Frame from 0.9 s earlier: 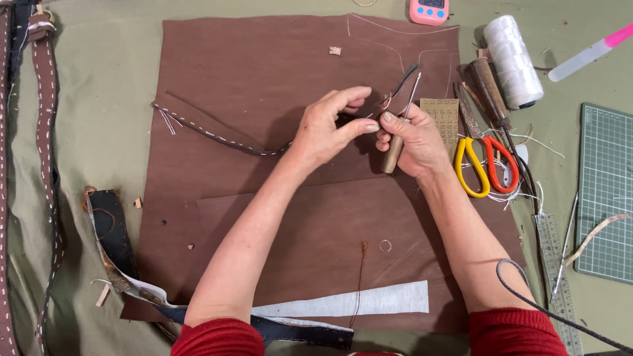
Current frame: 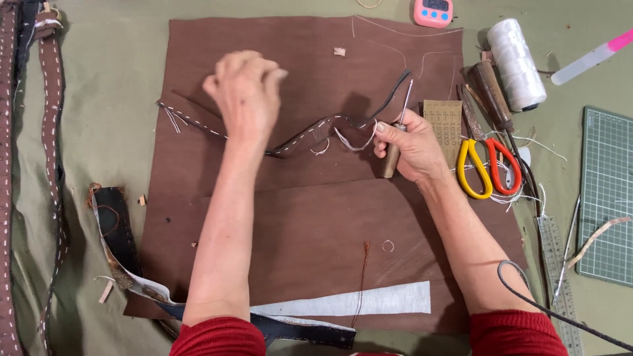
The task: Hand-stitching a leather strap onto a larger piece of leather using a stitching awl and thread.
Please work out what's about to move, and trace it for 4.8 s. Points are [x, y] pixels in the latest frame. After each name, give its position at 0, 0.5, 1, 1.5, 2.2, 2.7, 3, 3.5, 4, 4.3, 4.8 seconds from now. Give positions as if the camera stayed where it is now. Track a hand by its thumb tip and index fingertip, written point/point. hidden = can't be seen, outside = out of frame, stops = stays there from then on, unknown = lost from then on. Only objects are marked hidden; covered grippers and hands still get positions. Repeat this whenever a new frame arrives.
wooden-handled stitching awl: [398, 139] [398, 138] [398, 137] [398, 138] [397, 139] [400, 136] [399, 135] [407, 131] [411, 129] [394, 137] [363, 144]
brown leather strap with white stitching: [295, 141] [284, 151] [297, 140] [263, 153] [262, 151] [283, 154] [277, 158] [272, 147] [307, 152] [295, 141] [295, 143]
white stitching thread: [354, 147] [369, 120] [345, 107] [364, 119] [354, 105] [363, 120] [364, 113] [381, 108] [379, 100] [362, 81] [371, 85]
thin copper wire threader: [311, 105] [272, 105] stops
left hand: [282, 73]/[277, 71] [368, 131]/[359, 117] [313, 103]/[315, 98] [368, 127]/[356, 101] [340, 96]/[337, 90] [359, 135]/[356, 127] [360, 125]/[361, 116] [337, 131]/[338, 117] [336, 129]/[331, 126] [331, 123]/[331, 117] [338, 134]/[339, 118]
right hand: [376, 128]/[385, 126] [377, 124]/[382, 121] [375, 123]/[380, 119] [378, 124]/[382, 121] [377, 124]/[381, 121] [385, 115]/[388, 118] [387, 114]/[393, 119] [396, 104]/[398, 110] [415, 94]/[413, 100] [397, 106]/[385, 96] [359, 140]/[348, 122]

